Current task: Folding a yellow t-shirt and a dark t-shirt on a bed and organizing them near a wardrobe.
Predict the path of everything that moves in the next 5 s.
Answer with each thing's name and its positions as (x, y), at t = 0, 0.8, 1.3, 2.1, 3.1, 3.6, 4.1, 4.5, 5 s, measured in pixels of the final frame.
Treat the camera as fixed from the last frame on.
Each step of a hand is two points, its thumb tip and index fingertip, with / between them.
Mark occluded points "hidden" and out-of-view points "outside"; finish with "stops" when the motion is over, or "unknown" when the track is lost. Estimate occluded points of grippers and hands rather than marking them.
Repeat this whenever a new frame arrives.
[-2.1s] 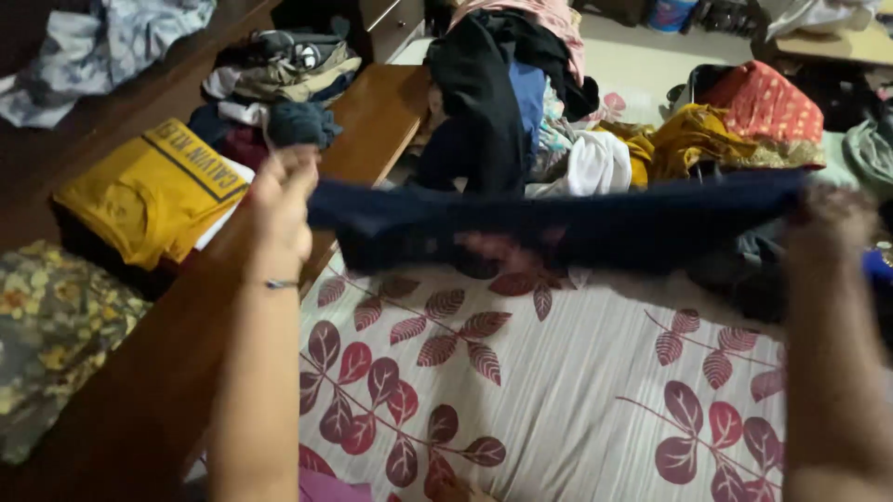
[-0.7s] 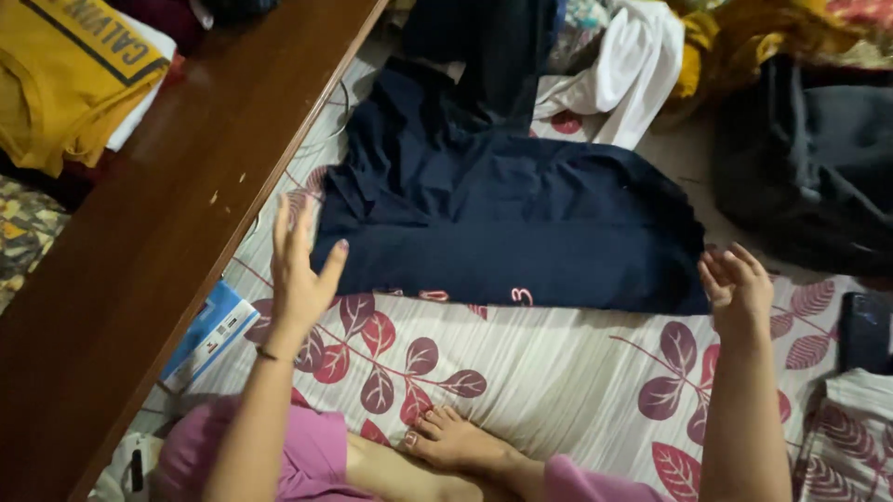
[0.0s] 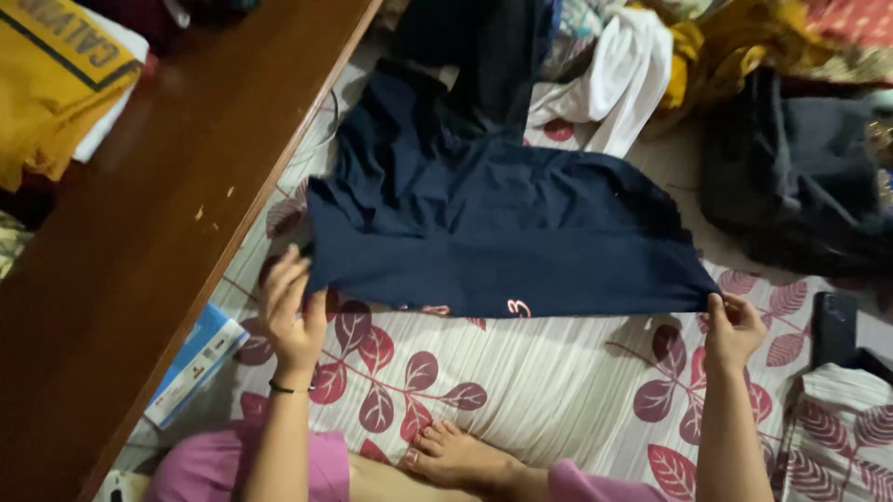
navy blue t-shirt: (505, 234) (503, 271) (511, 299) (506, 294) (508, 285) (514, 281) (488, 281) (469, 274) (454, 273)
left hand: (323, 281)/(312, 267) (292, 329)/(279, 332) (302, 359)/(285, 353) (333, 225)/(319, 216) (364, 300)/(364, 294) (349, 273)/(341, 248) (281, 343)/(270, 342) (293, 332)/(270, 321) (290, 317)/(276, 310)
right hand: (715, 295)/(720, 296) (719, 344)/(723, 344) (721, 380)/(727, 379) (692, 212)/(690, 211) (659, 298)/(658, 284) (666, 302)/(678, 293) (638, 300)/(644, 294) (372, 301)/(373, 282) (425, 231)/(420, 228)

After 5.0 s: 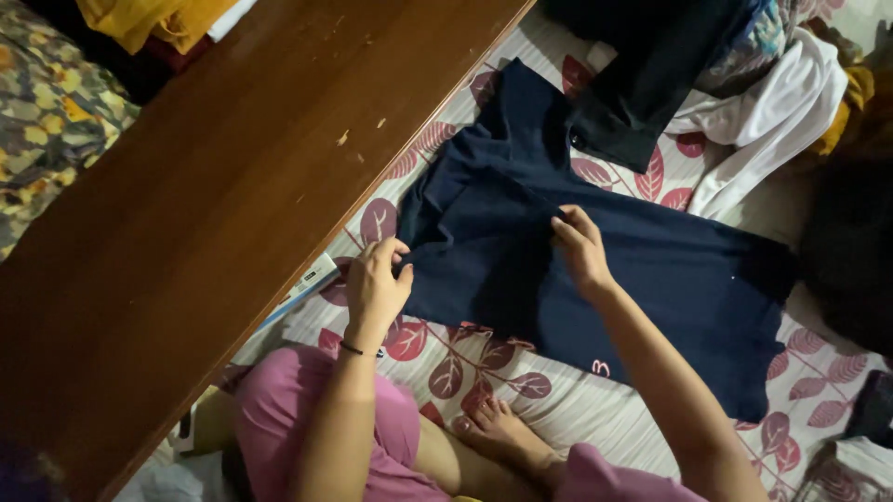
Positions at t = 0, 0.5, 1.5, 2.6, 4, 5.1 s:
navy blue t-shirt: (589, 272) (588, 284) (601, 274) (610, 285) (633, 321) (618, 352)
left hand: (412, 263)/(403, 253) (419, 260)/(417, 253) (420, 285)/(436, 280) (476, 331)/(479, 268) (597, 197)/(609, 171) (533, 364)/(520, 330)
right hand: (558, 219)/(553, 214) (587, 270)/(593, 265) (574, 271)/(584, 257) (623, 285)/(666, 251) (801, 301)/(811, 291) (790, 428)/(787, 409)

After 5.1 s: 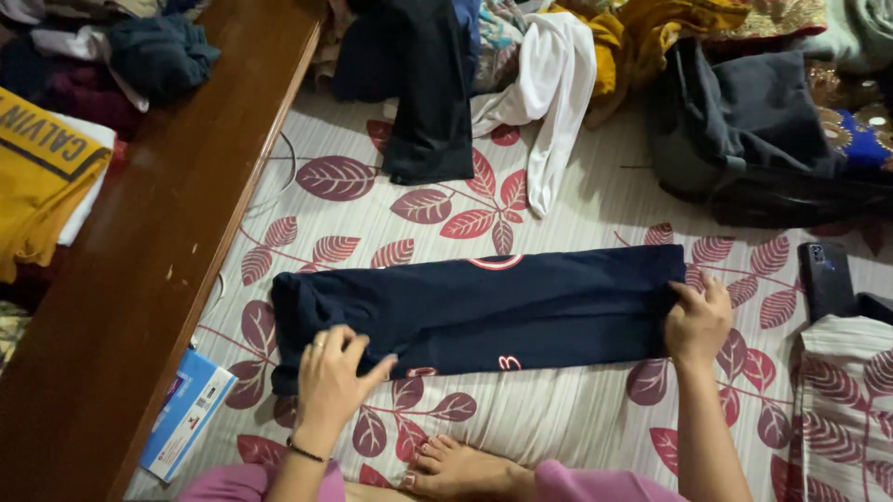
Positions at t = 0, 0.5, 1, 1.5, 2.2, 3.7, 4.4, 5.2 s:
navy blue t-shirt: (481, 315) (477, 312) (479, 310) (476, 309) (474, 307) (465, 305) stops
left hand: (390, 362)/(368, 340) (398, 300)/(359, 258) (393, 346)/(399, 316) (390, 320)/(383, 318) (431, 307)/(426, 263) (307, 295)/(275, 273) (296, 301)/(283, 274) (300, 276)/(275, 255)
right hand: (683, 303)/(672, 289) (617, 265)/(643, 234) (617, 317)/(615, 306) (621, 325)/(618, 305) (503, 357)/(498, 338) (475, 299)/(485, 255) stops

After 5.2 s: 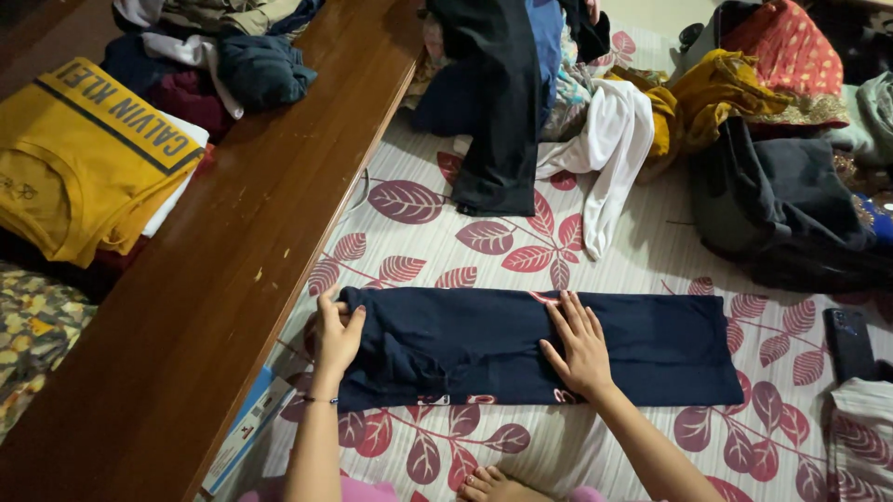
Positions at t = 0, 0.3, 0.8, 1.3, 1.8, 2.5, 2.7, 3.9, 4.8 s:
left hand: (361, 309)/(338, 286) (360, 311)/(353, 285) (351, 325)/(347, 292) (346, 328)/(340, 292) (405, 367)/(395, 323) (392, 370)/(393, 352) (388, 380)/(391, 365) (378, 393)/(404, 380) (386, 336)/(377, 303)
right hand: (542, 342)/(553, 300) (544, 342)/(553, 301) (543, 341)/(553, 301) (544, 341)/(553, 301) (547, 340)/(555, 300) (547, 339)/(555, 299) (547, 339)/(555, 299) (542, 335)/(549, 297) (433, 440)/(423, 425)

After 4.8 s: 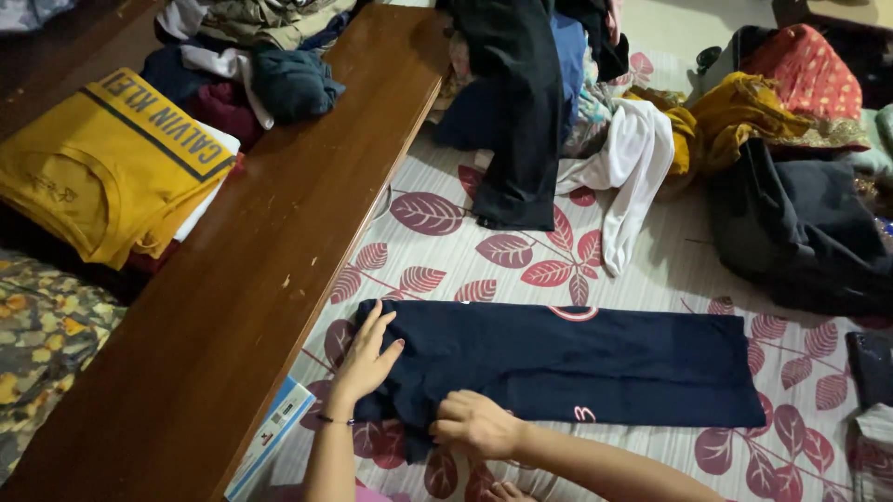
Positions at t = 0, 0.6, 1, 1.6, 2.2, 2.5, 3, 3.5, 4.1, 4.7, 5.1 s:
navy blue t-shirt: (555, 365) (547, 356) (542, 347) (539, 349) (546, 351) (552, 356) (544, 361) (545, 361) (554, 363) (532, 372) (541, 368)
left hand: (401, 344)/(392, 311) (409, 347)/(405, 321) (395, 330)/(393, 317) (396, 309)/(386, 309) (397, 308)/(388, 307) (397, 308)/(388, 305) (442, 350)/(412, 310) (450, 379)/(406, 314) (485, 386)/(452, 317) (531, 407)/(508, 311) (537, 401)/(515, 313)
right hand: (445, 448)/(436, 433) (455, 351)/(481, 311) (493, 360)/(509, 316) (487, 364)/(499, 321) (479, 386)/(503, 317) (487, 397)/(497, 329) (462, 361)/(463, 319) (458, 366)/(472, 311) (651, 344)/(684, 324) (718, 343)/(738, 347) (722, 336)/(747, 343)

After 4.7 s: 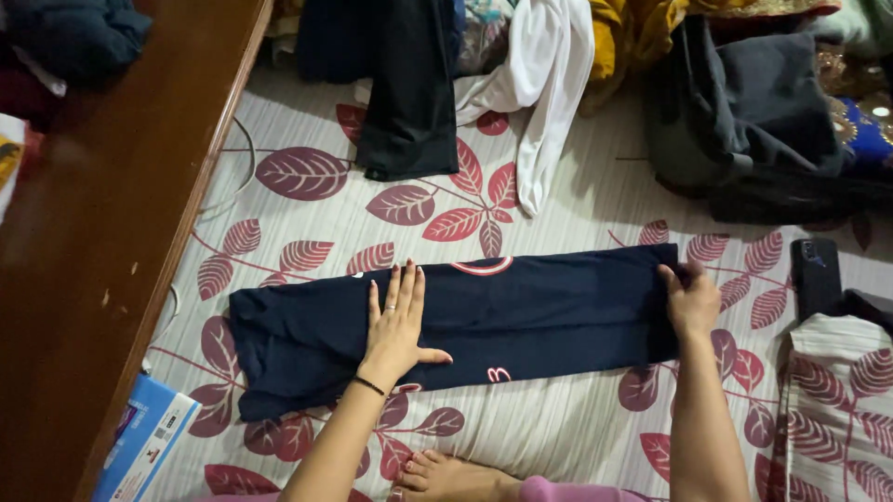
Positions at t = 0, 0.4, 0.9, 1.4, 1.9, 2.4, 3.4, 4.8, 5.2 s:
navy blue t-shirt: (458, 323) (460, 324) (402, 316) (397, 321) (394, 324) (394, 320) (392, 321) (394, 334) (396, 321)
left hand: (449, 366)/(416, 268) (453, 361)/(420, 272) (471, 315)/(469, 298) (465, 310)/(456, 291) (466, 321)/(457, 291) (439, 374)/(433, 357) (448, 372)/(431, 370) (486, 373)/(448, 281) (447, 386)/(459, 360)
right hand: (660, 267)/(682, 268) (656, 265)/(683, 270) (488, 310)/(486, 296) (500, 346)/(507, 329) (493, 345)/(502, 328) (499, 361)/(491, 350) (423, 277)/(417, 259) (500, 314)/(522, 265) (536, 377)/(528, 314)

